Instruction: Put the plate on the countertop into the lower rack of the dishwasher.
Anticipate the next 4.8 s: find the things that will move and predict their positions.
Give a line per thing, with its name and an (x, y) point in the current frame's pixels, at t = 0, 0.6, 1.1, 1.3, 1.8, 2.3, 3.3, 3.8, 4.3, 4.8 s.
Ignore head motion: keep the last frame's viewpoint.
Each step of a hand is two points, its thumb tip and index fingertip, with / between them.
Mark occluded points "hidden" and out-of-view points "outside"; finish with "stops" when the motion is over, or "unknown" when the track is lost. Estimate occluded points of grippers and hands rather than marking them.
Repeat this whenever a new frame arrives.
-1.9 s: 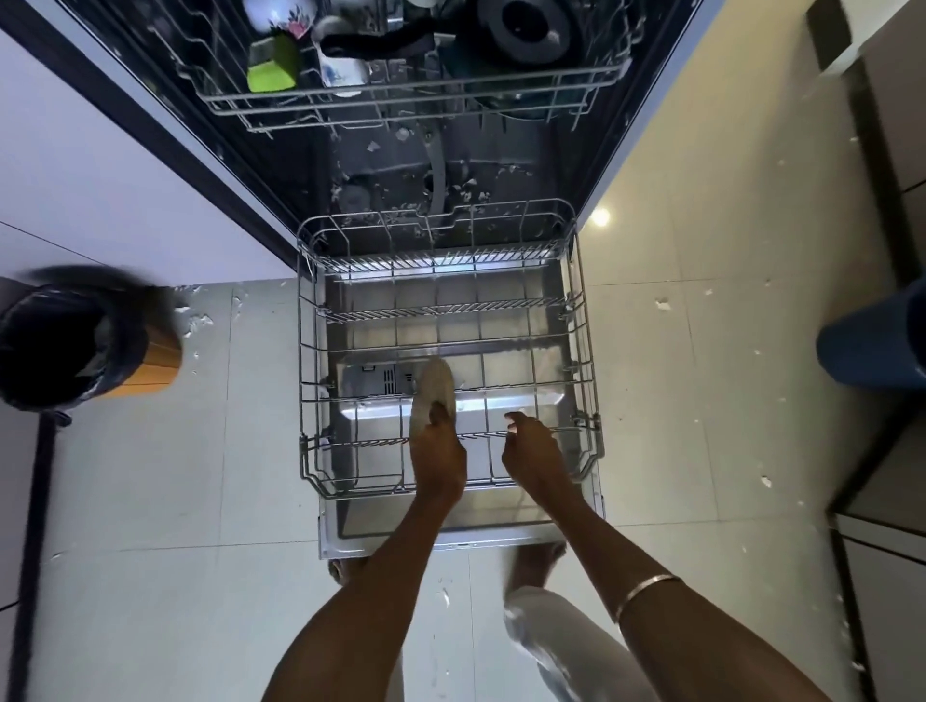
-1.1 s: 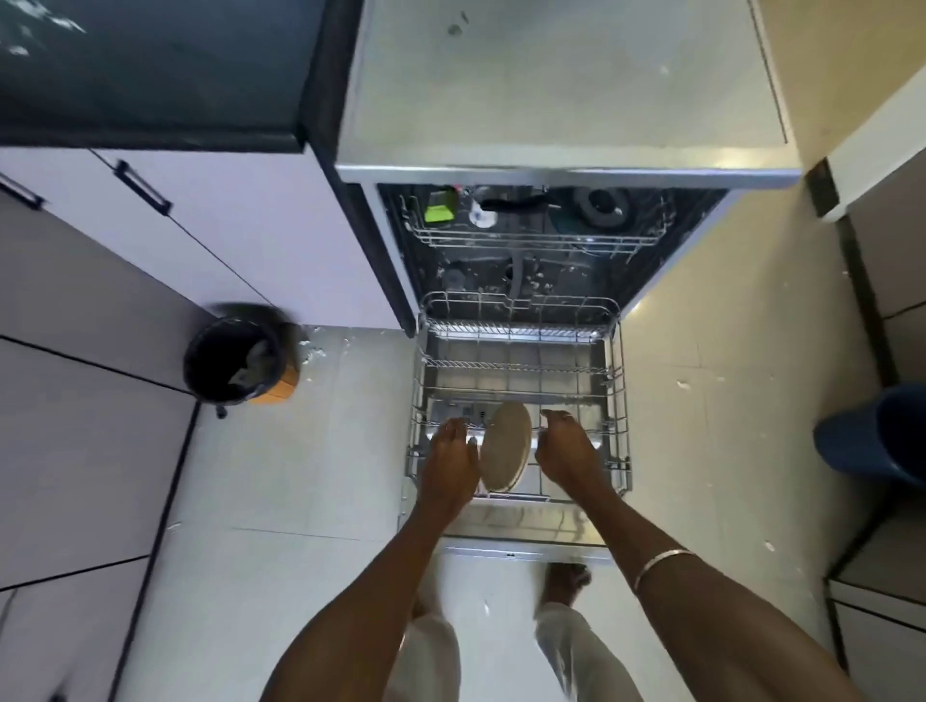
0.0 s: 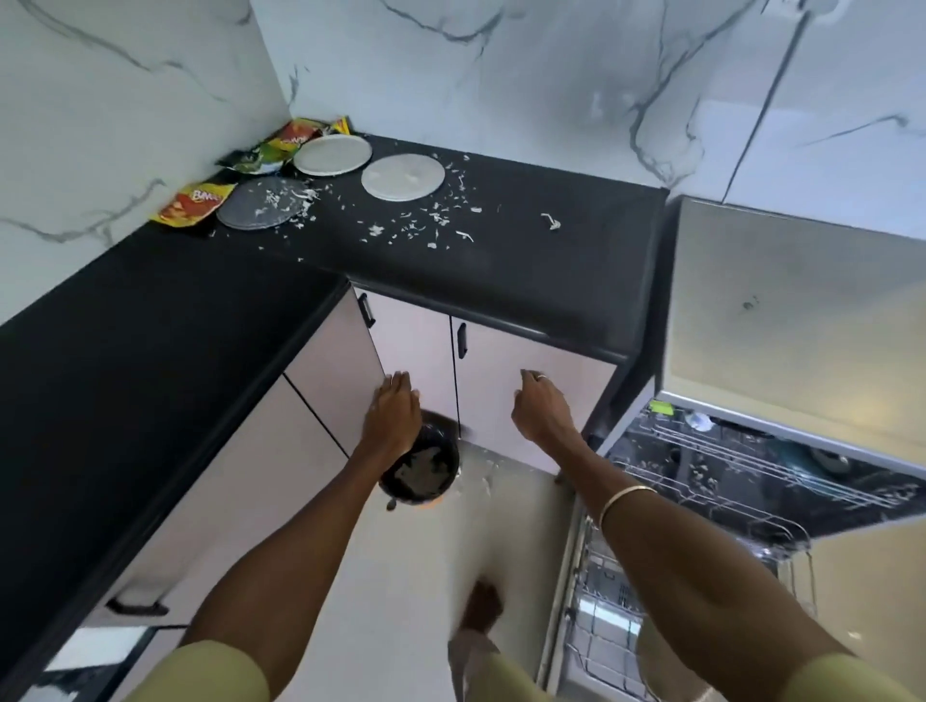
white round plate: (402, 177) (402, 177) (402, 177) (402, 177) (400, 177) (401, 142) (581, 211) (736, 495) outside outside
left hand: (411, 394)/(401, 376) (379, 242)/(386, 255) (373, 189)/(374, 197) (365, 188)/(367, 193) (368, 184)/(371, 184) (364, 185)/(362, 185) (460, 267)/(472, 258) (523, 487)/(538, 475) (610, 688)/(619, 658) outside
right hand: (521, 397)/(526, 375) (477, 251)/(484, 238) (472, 197)/(469, 192) (448, 174)/(451, 172) (415, 172)/(440, 166) (418, 132)/(429, 128) (604, 212)/(630, 204) (766, 496)/(801, 485) outside outside

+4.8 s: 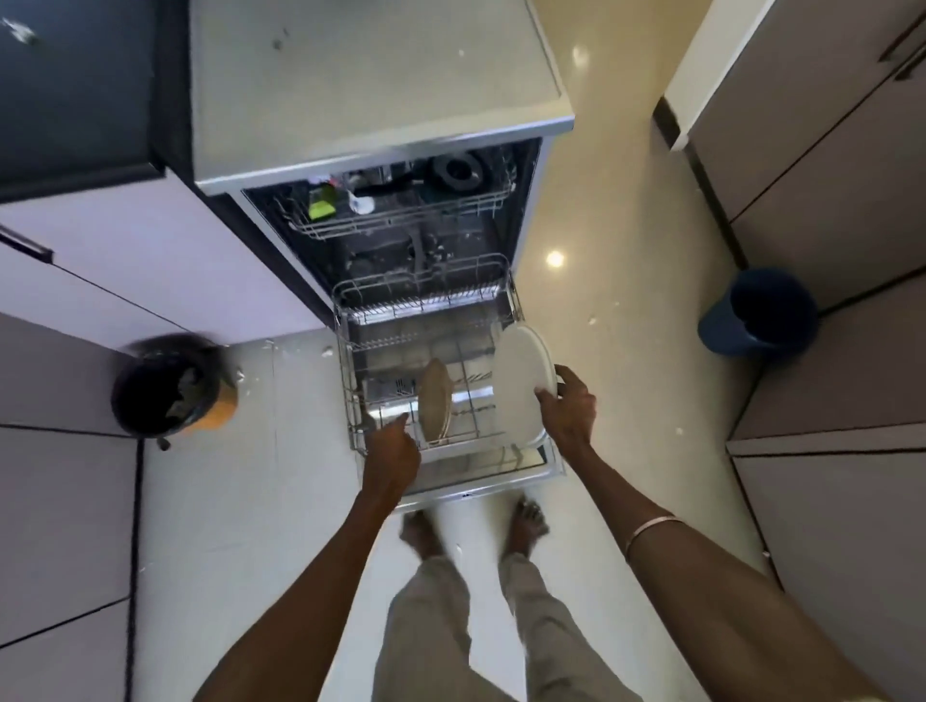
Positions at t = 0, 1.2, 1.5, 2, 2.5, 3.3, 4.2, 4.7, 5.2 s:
white round plate: (524, 385) (484, 389) stops
left hand: (403, 443)/(405, 419) (441, 440)/(440, 420) (427, 434)/(428, 411) (327, 382)/(317, 366) (59, 415)/(58, 396) outside outside outside outside
right hand: (539, 394)/(549, 372) (495, 396)/(516, 384) (510, 388)/(524, 381) (431, 371)/(436, 366) (197, 364)/(214, 363) outside outside outside outside

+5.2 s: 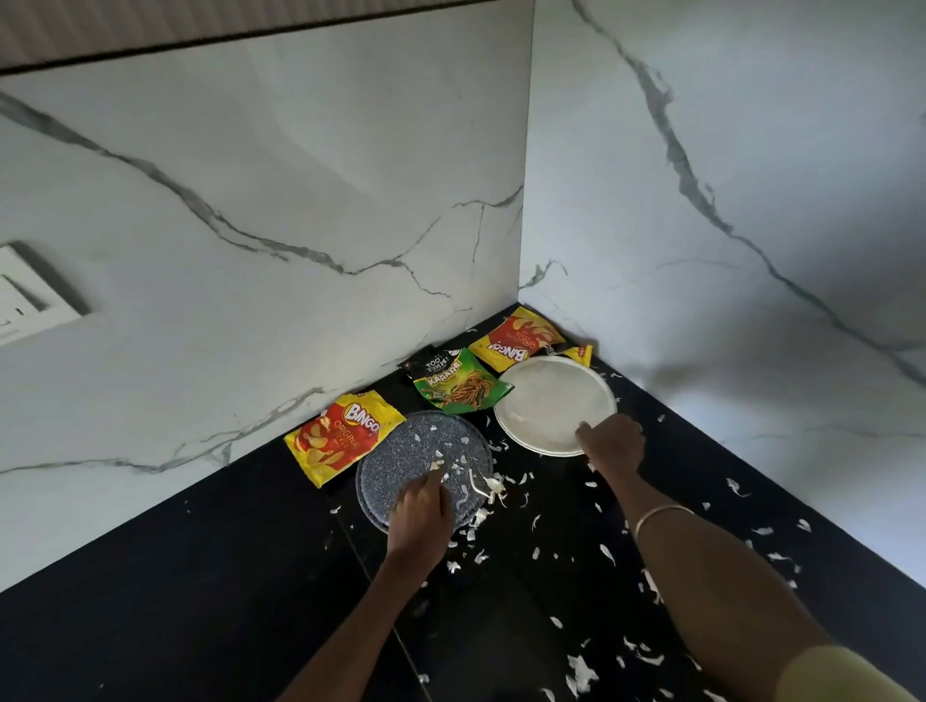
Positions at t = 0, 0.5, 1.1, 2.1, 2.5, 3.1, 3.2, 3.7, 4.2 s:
cream rimmed plate: (554, 405) (557, 399) (599, 412) hidden hidden hidden hidden hidden hidden
left hand: (439, 487)/(443, 474) (426, 483)/(434, 468) (425, 508)/(437, 503) outside unknown
right hand: (580, 428)/(611, 434) (601, 415)/(603, 419) (644, 423)/(645, 405) unknown

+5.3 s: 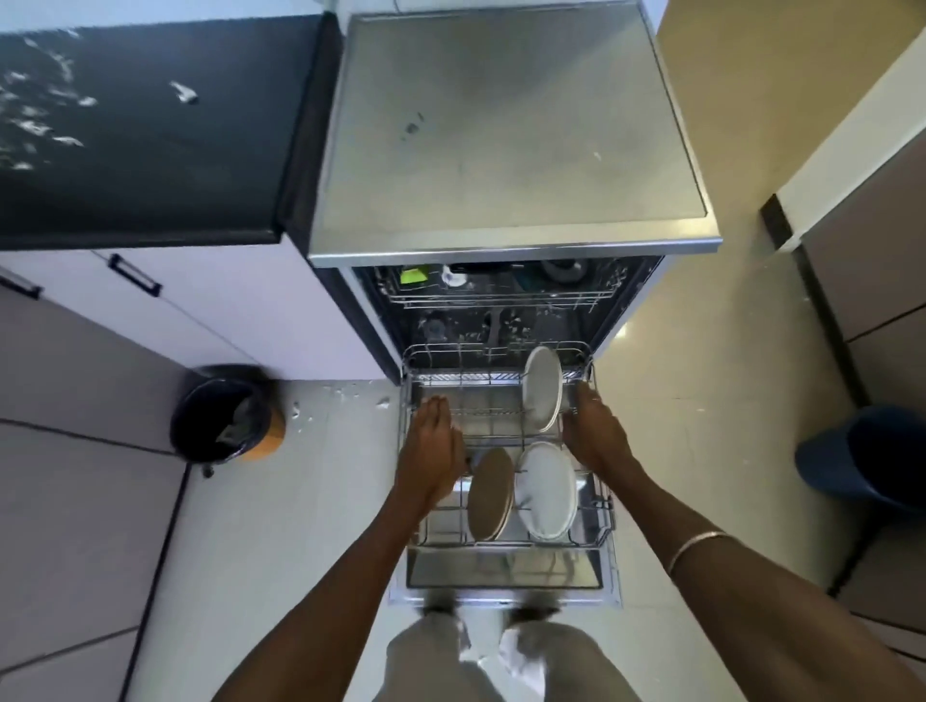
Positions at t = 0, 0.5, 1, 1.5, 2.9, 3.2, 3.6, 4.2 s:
left hand: (454, 425)/(442, 398) (331, 427)/(310, 390) (6, 475)/(15, 444) outside outside outside outside outside
right hand: (570, 418)/(577, 390) (491, 386)/(507, 339) (221, 381)/(244, 344) outside/(19, 287) outside outside outside outside

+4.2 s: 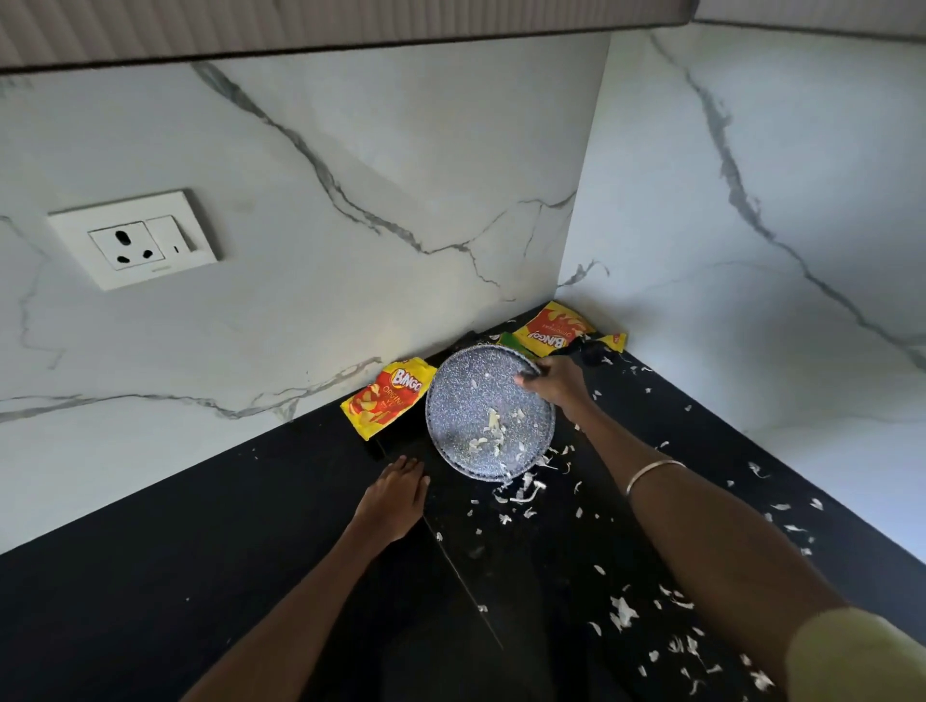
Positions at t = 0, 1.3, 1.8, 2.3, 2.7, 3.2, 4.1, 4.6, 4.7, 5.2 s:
grey speckled plate: (489, 412) outside hidden hidden hidden outside outside outside stops
left hand: (425, 476)/(421, 460) outside unknown

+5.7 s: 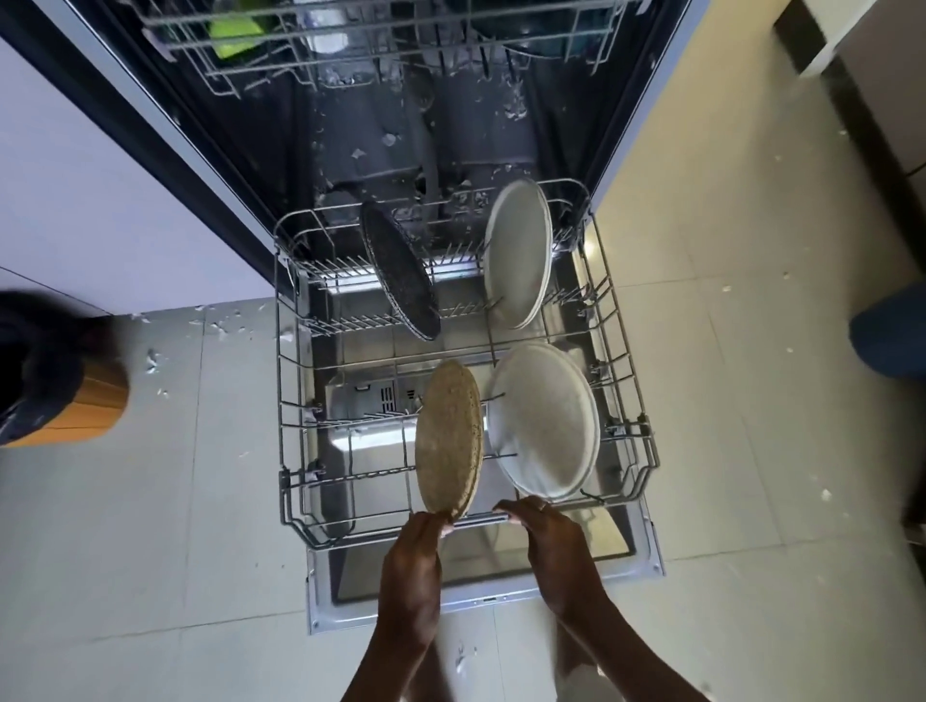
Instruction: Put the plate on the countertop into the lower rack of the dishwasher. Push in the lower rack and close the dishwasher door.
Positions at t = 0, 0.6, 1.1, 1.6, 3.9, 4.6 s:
lower dishwasher wire rack: (454, 359) (440, 256) (429, 173) (426, 139) hidden (432, 179)
steel dishwasher door: (470, 434) (470, 434) (470, 434) (470, 434) (460, 408) (466, 429)
left hand: (429, 538)/(450, 513) (421, 373)/(436, 367) (402, 246)/(414, 257) (397, 180)/(403, 182) (455, 596)/(449, 592) (446, 661)/(454, 640)
right hand: (536, 533)/(495, 503) (507, 367)/(481, 351) (486, 246)/(461, 231) (474, 179)/(451, 164) (538, 582)/(535, 577) (573, 632)/(566, 623)

